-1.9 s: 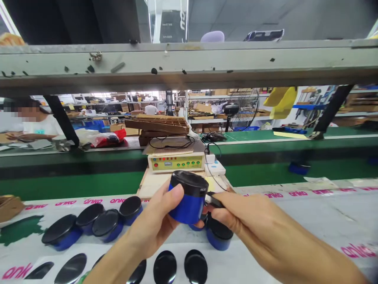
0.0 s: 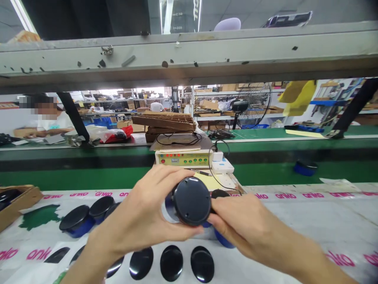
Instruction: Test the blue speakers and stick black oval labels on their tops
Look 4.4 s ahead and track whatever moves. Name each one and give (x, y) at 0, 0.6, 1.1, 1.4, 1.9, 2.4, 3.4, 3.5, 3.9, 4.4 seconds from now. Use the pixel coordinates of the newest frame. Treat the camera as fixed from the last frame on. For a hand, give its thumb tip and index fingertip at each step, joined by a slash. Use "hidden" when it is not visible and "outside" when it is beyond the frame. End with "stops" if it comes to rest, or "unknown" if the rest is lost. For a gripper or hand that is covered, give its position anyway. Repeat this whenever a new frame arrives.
blue speaker with black top: (223, 237) (223, 237) (223, 237) (225, 231) (226, 234) (232, 234) stops
blue speaker with black top: (220, 195) (220, 195) (220, 195) (220, 195) (220, 195) (215, 196) (204, 203) (204, 203) (179, 206) (150, 219)
blue speaker with black top: (188, 201) (264, 214) (251, 215) stops
blue speaker with black top: (210, 209) (210, 209) (207, 214) (192, 213) (199, 216) (205, 218) stops
blue speaker with black top: (305, 167) (305, 167) (305, 167) (305, 167) (305, 167) (305, 167) (305, 167) (305, 167) (305, 167) (280, 174)
black USB cable: (217, 180) (286, 180) (241, 183) (234, 189) (213, 188) (208, 180) (231, 190) (231, 189) (216, 187) (220, 187)
left hand: (194, 220)/(193, 167) (277, 236)/(258, 203) (213, 231)/(209, 194) (198, 221)/(195, 196) (223, 261)/(208, 198) (213, 238)/(204, 195) (217, 224)/(202, 191) (216, 226)/(203, 192) (175, 217)/(185, 192) (153, 230)/(164, 202)
right hand: (213, 210)/(217, 222) (344, 151)/(318, 159) (248, 166)/(270, 169) (219, 222)/(228, 220) (229, 229)/(236, 225) (211, 200)/(215, 194) (212, 196)/(210, 187) (212, 199)/(218, 196) (225, 171)/(229, 172) unknown

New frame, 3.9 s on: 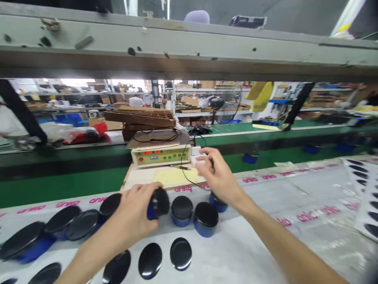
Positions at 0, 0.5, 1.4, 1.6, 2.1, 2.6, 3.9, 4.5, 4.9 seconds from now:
blue speaker with black top: (206, 219) (206, 219) (206, 219) (206, 219) (206, 219) (206, 219) (206, 219) (213, 224) (210, 206)
blue speaker with black top: (158, 203) (128, 220) hidden hidden hidden hidden hidden (119, 224) (119, 224)
blue speaker with black top: (250, 158) (229, 167) (159, 195) (157, 190) (161, 194) (161, 186) (162, 192) (199, 190) (195, 196)
black USB cable: (192, 180) (194, 179) (200, 177) (190, 182) (195, 175) (180, 158) (193, 174) (209, 177) (194, 175)
left hand: (153, 214)/(163, 189) (131, 231)/(144, 201) (153, 174)/(168, 172) (147, 172)/(171, 174) (153, 174)/(171, 175) (166, 197)/(161, 165) (156, 201)/(155, 164) (203, 194)/(199, 179) (197, 221)/(194, 189)

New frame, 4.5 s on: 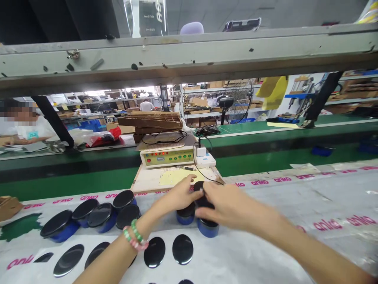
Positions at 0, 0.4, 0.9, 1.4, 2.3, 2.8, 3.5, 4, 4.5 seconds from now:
blue speaker with black top: (208, 221) (206, 203) (183, 183) (193, 194) (191, 214) (91, 151) (88, 152) (96, 153) (98, 154)
black USB cable: (207, 177) (194, 175) (217, 162) (193, 146) (220, 179) (205, 233) stops
left hand: (203, 194)/(200, 179) (192, 216)/(192, 188) (188, 207)/(172, 169) (194, 219)/(173, 166) (183, 191)/(203, 190) (75, 136)/(84, 136) (77, 137)/(81, 141) (86, 139)/(90, 143) (90, 140)/(93, 143)
right hand: (200, 207)/(210, 200) (205, 212)/(212, 204) (193, 185)/(203, 180) (198, 171)/(187, 179) (193, 198)/(199, 194) (166, 199)/(166, 198) (161, 173)/(163, 171) stops

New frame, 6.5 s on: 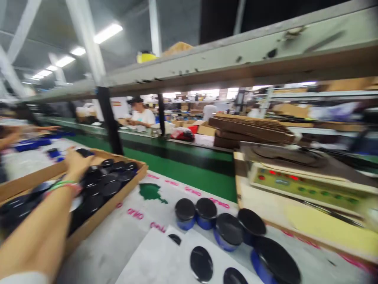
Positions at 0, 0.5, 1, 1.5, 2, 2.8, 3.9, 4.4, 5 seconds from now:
blue speaker with black top: hidden outside outside outside (322, 272) stops
white label backing sheet: (201, 264) (201, 264) (201, 264) outside outside outside stops

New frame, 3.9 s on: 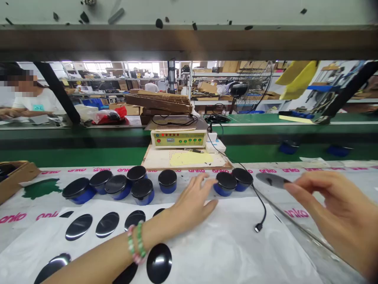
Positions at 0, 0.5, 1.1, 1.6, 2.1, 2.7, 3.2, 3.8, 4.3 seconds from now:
blue speaker with black top: (242, 179) (242, 179) (242, 179) (261, 180) (217, 228) (213, 236) (208, 234) stops
black oval label: (273, 181) (257, 165) (242, 152) (262, 152) (224, 192) (215, 198) (226, 197) (221, 223) (225, 227)

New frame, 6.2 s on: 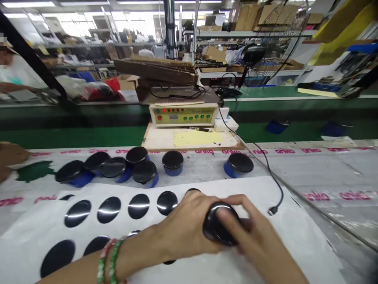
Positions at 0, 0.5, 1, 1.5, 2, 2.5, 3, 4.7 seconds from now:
blue speaker with black top: (173, 163) (173, 163) (189, 182) (182, 201) (198, 227) (200, 228) (198, 229) (116, 132)
blue speaker with black top: (220, 223) (120, 125) (109, 136) stops
black oval label: (223, 223) (121, 123) (108, 132) stops
black oval label: (193, 192) (193, 192) (201, 203) (208, 211) (223, 231) (201, 227) (199, 227) (115, 128)
left hand: (230, 255)/(231, 215) (139, 122)/(136, 115) (196, 190)/(188, 158) (192, 210)/(176, 174) (214, 270)/(198, 191) (211, 263)/(201, 194) (212, 260)/(200, 193) (153, 192)/(162, 163)
right hand: (224, 209)/(227, 208) (230, 249)/(220, 213) (204, 209)/(194, 203) (211, 206)/(209, 210) (232, 219)/(234, 230) (215, 214)/(215, 223) (212, 214)/(217, 225) (196, 274)/(174, 262)

